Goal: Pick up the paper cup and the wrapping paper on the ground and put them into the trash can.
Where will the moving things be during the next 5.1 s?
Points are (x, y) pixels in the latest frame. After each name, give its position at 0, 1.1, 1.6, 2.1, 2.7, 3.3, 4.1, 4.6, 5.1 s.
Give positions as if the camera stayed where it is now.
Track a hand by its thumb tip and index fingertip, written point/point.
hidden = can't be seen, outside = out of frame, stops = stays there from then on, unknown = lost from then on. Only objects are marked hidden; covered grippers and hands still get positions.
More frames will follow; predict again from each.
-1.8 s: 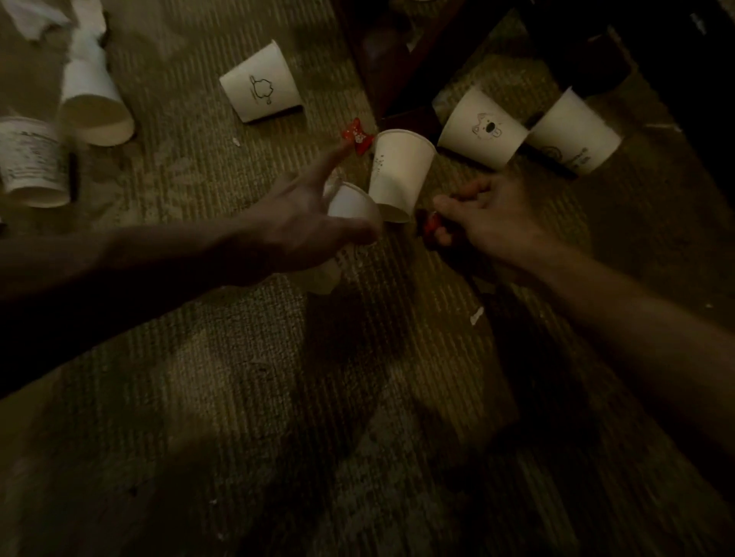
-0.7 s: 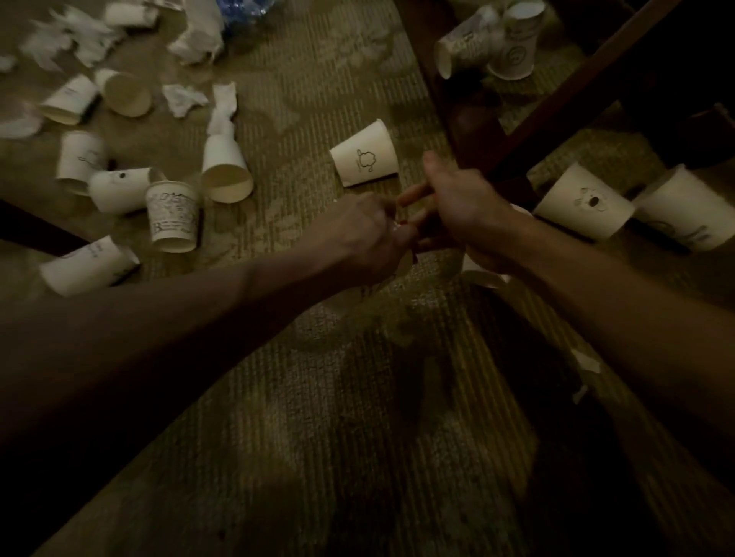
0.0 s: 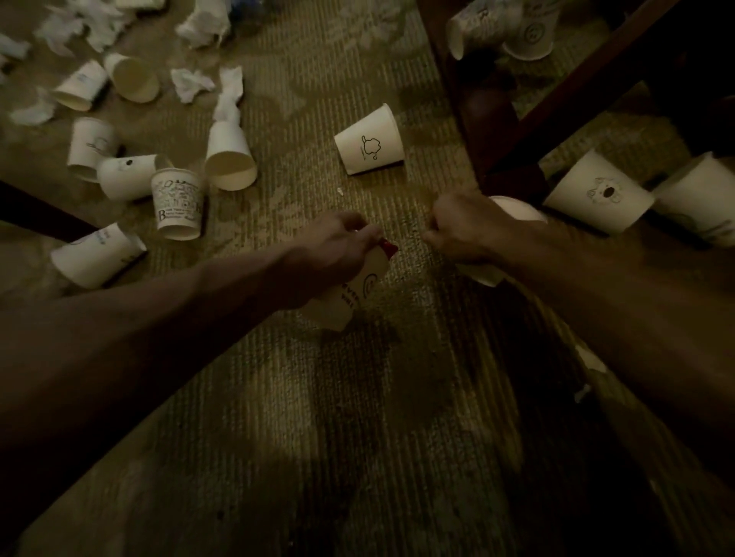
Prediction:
smiley-face paper cup: (348, 293) (451, 336) (438, 304) (504, 343) hidden hidden hidden hidden hidden
white paper cup with small print: (502, 235) (535, 271) (486, 262) (580, 299) hidden hidden hidden hidden hidden
red candy wrapper: hidden hidden (572, 290) (617, 333) hidden hidden hidden hidden hidden
left hand: (380, 215)/(376, 230) (523, 258)/(493, 315) (497, 233)/(476, 264) (591, 291)/(553, 310) unknown
right hand: (421, 231)/(437, 245) (528, 296)/(510, 301) (583, 274)/(554, 274) (631, 323)/(598, 325) unknown

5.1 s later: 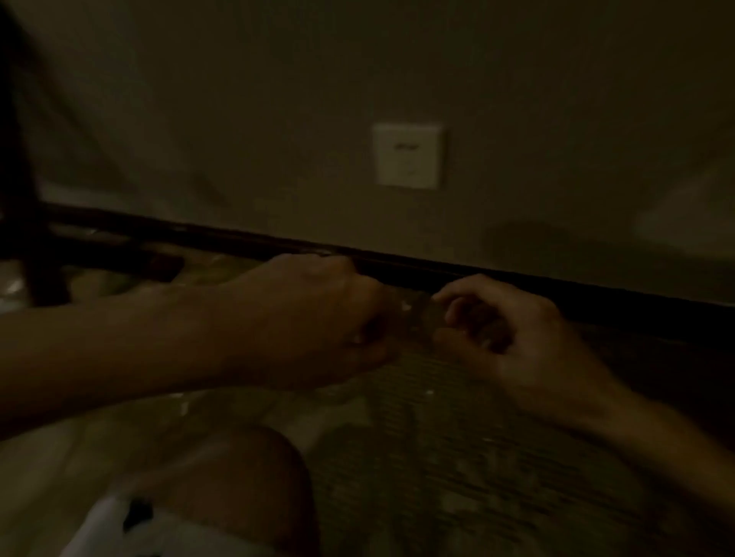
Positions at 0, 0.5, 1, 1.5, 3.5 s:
left hand: (400, 339)/(356, 340) (144, 377)/(132, 383) (105, 355)/(86, 338) (107, 346)/(96, 345) unknown
right hand: (435, 338)/(429, 308) (194, 369)/(187, 361) (150, 327)/(149, 291) (154, 322)/(155, 287) unknown

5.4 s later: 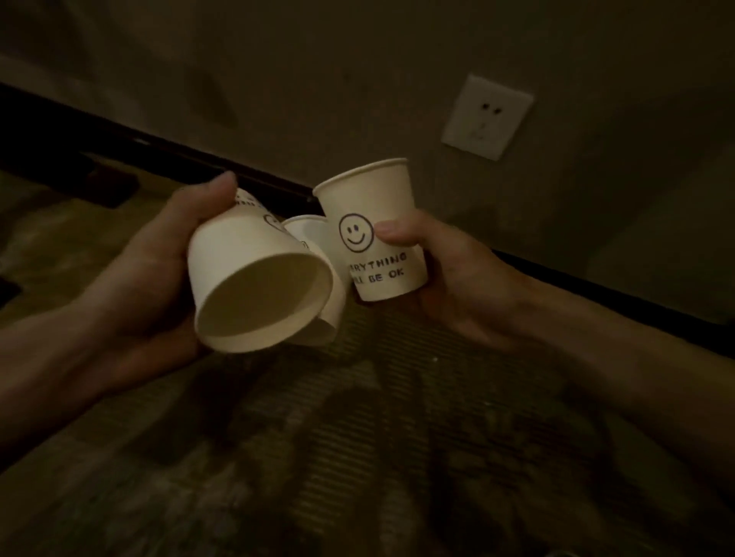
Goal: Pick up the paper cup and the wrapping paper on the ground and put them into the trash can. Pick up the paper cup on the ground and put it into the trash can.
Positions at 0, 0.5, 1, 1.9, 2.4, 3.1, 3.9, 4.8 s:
paper cup with koala drawing: (318, 270) outside hidden hidden hidden hidden hidden hidden
smiley-face paper cup: (372, 230) outside outside outside hidden hidden hidden hidden
right hand: (374, 236)/(345, 242) outside outside outside (497, 328)/(487, 306) outside outside outside

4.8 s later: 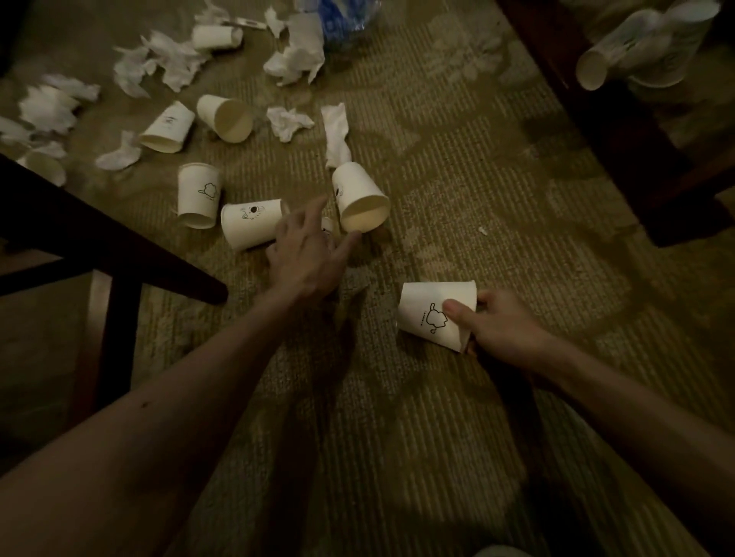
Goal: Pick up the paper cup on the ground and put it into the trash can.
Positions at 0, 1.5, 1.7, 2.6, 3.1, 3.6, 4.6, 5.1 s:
paper cup with sheep drawing: (438, 315) (454, 326) (455, 329) hidden hidden hidden hidden hidden
doodle-covered paper cup: (322, 241) (359, 262) (363, 281) hidden hidden hidden hidden hidden
white paper cup with animal face: (359, 198) (366, 191) (388, 209) hidden hidden hidden hidden hidden
left hand: (357, 228)/(324, 195) (389, 185)/(346, 201) (411, 207)/(369, 212) unknown
right hand: (445, 301)/(444, 306) (463, 316)/(462, 323) (461, 317)/(461, 322) unknown

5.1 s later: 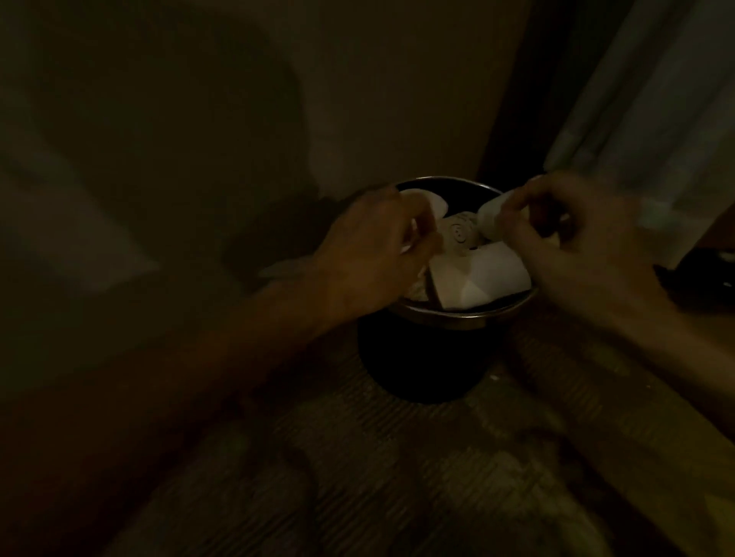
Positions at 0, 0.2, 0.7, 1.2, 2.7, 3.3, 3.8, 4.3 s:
right hand: (500, 209)/(504, 210) (294, 343)/(308, 329) unknown

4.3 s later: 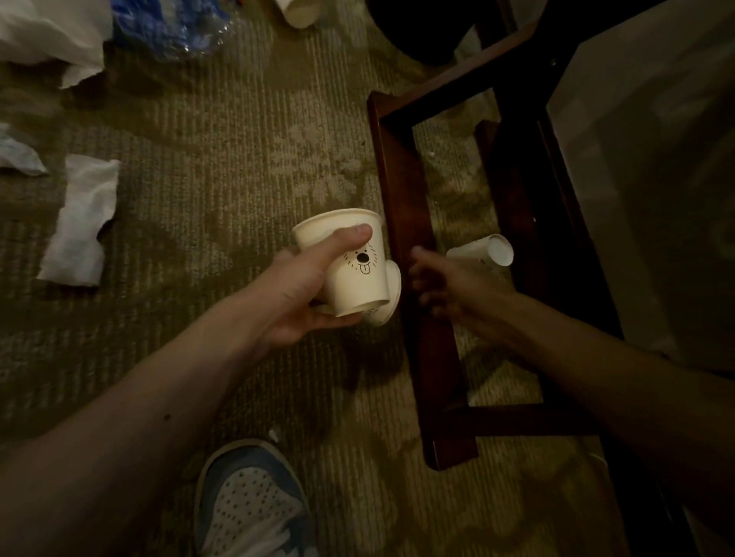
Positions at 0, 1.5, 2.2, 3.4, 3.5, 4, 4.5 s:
paper cup with shaggy dog face: (345, 261) hidden hidden hidden hidden outside outside
doodle-covered paper cup: (382, 293) hidden hidden hidden hidden outside outside
smiley-face paper cup: (481, 257) hidden hidden outside outside outside outside

